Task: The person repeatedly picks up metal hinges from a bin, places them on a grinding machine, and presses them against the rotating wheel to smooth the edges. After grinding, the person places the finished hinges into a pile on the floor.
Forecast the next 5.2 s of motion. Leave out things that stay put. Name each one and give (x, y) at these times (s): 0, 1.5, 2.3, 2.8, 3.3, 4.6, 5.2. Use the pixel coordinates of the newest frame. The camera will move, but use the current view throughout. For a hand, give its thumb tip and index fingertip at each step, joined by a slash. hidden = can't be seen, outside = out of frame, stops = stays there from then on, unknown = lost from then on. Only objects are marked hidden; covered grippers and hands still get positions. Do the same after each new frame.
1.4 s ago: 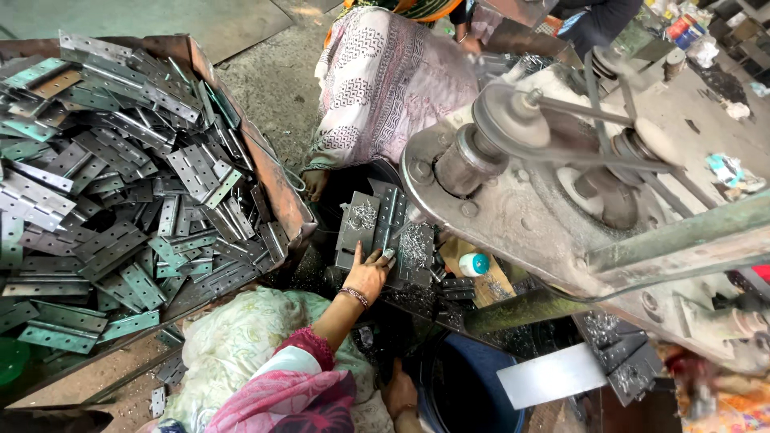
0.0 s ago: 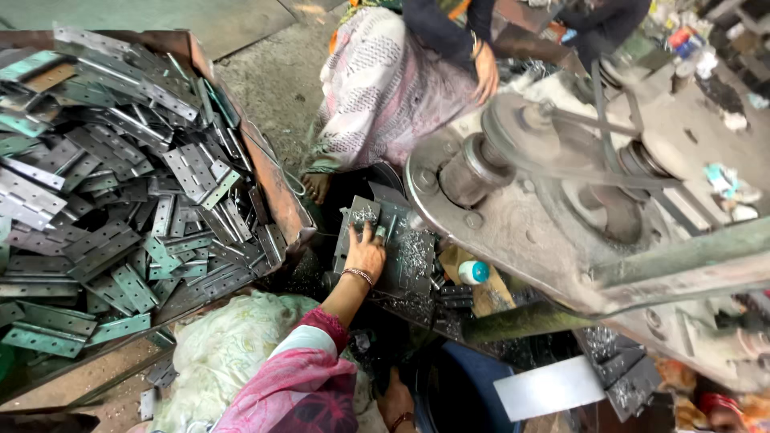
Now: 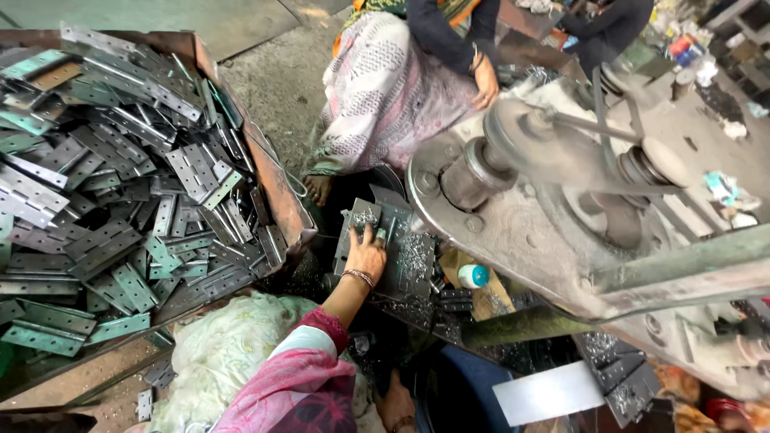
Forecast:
steel butt hinge: (385, 229) (381, 285) (378, 270) (379, 255) (379, 254) (386, 233) (384, 233)
left hand: (382, 254)/(382, 243) (379, 298)/(380, 288) (383, 294)/(378, 275) (386, 283)/(379, 270) (382, 289)/(377, 279) (385, 263)/(381, 252) (380, 271)/(378, 258)
right hand: (374, 388)/(399, 363) (401, 339)/(418, 323) (387, 324)/(393, 303) (377, 395)/(400, 369) (379, 387)/(399, 364) (375, 388)/(396, 368) (372, 389)/(397, 363)

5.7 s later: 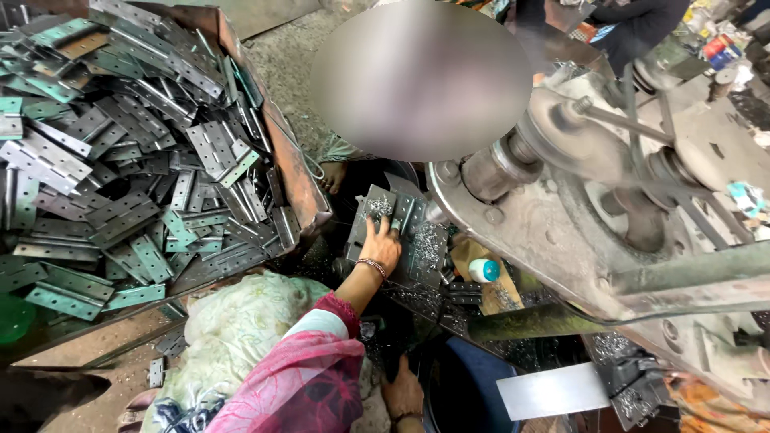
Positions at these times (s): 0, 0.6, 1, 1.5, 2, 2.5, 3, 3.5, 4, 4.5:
steel butt hinge: hidden hidden hidden (134, 246) (134, 246) (142, 247) (379, 276) (391, 302) (384, 305) (383, 312)
dark green machine lever handle: hidden hidden (398, 353) (406, 336) (408, 339) (406, 342) hidden hidden hidden hidden
left hand: (401, 246)/(398, 237) (397, 242)/(396, 231) (355, 234)/(357, 211) (164, 254)/(144, 243) (159, 249)/(155, 235) (164, 248)/(129, 234) (373, 290)/(364, 243) (395, 305)/(392, 279) (384, 294)/(385, 276) (378, 296)/(380, 277)
right hand: (383, 376)/(407, 352) (381, 376)/(400, 349) (385, 364)/(407, 335) (394, 357)/(418, 326) (395, 359)/(420, 328) (396, 358)/(423, 330) (374, 319)/(399, 283) (395, 326)/(401, 307) (389, 325)/(391, 307) (392, 326)/(391, 310)

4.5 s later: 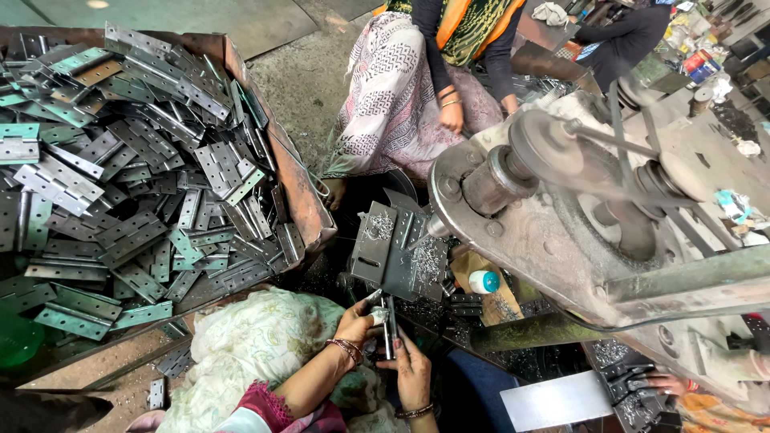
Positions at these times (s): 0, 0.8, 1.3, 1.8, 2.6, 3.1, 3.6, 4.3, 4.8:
steel butt hinge: (389, 326) (392, 282) (395, 258) (399, 254) (398, 240) (400, 232) (401, 229) (403, 226) (398, 286)
dark green machine lever handle: hidden hidden (413, 360) (408, 370) (407, 367) (408, 366) (398, 373) (401, 367) (402, 364)
left hand: (383, 310)/(384, 291) (376, 301)/(368, 273) (396, 288)/(391, 278) (400, 289)/(394, 276) (396, 275)/(392, 266) (397, 264)/(395, 254) (399, 255)/(398, 246) (400, 251)/(400, 239) (383, 320)/(385, 305)
right hand: (398, 339)/(396, 324) (411, 311)/(403, 303) (409, 374)/(423, 348) (398, 385)/(418, 365) (395, 384)/(416, 363) (398, 383)/(419, 359) (388, 381)/(411, 359) (390, 383)/(410, 364) (396, 382)/(414, 363)

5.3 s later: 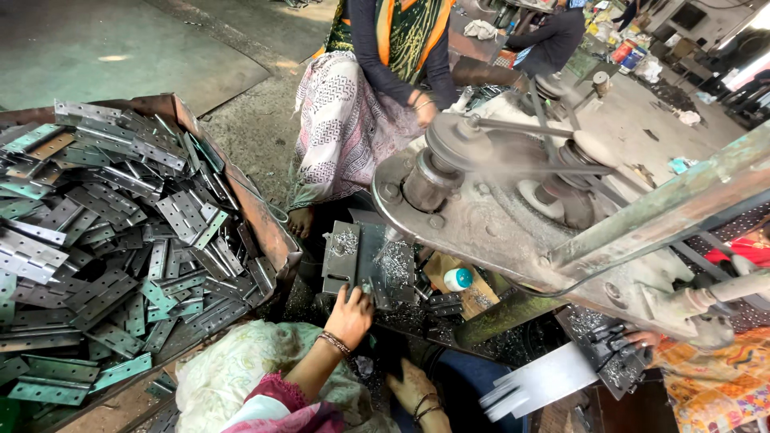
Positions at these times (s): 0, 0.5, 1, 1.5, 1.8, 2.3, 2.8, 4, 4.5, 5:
steel butt hinge: (373, 292) (403, 285) (366, 283) (367, 272) (366, 270) (367, 259) (366, 251) (372, 241) stops
dark green machine lever handle: (392, 363) hidden hidden hidden hidden (385, 388) (384, 389) (394, 375) (383, 387) (396, 350)
left hand: (369, 313)/(369, 299) (374, 282)/(379, 269) (366, 308)/(364, 295) (373, 292)/(366, 285) (367, 291)/(362, 283) (366, 280)/(362, 270) (364, 280)/(360, 270) (368, 269)/(363, 260) (366, 271)/(365, 253) (218, 299)/(215, 284)
right hand: (390, 373)/(405, 354) (418, 297)/(423, 288) (379, 334)/(382, 315) (375, 401)/(396, 372) (378, 402)/(397, 374) (379, 399)/(401, 371) (379, 402)/(400, 372) (389, 393)/(405, 365) (376, 402)/(398, 369) (397, 372)/(410, 349)

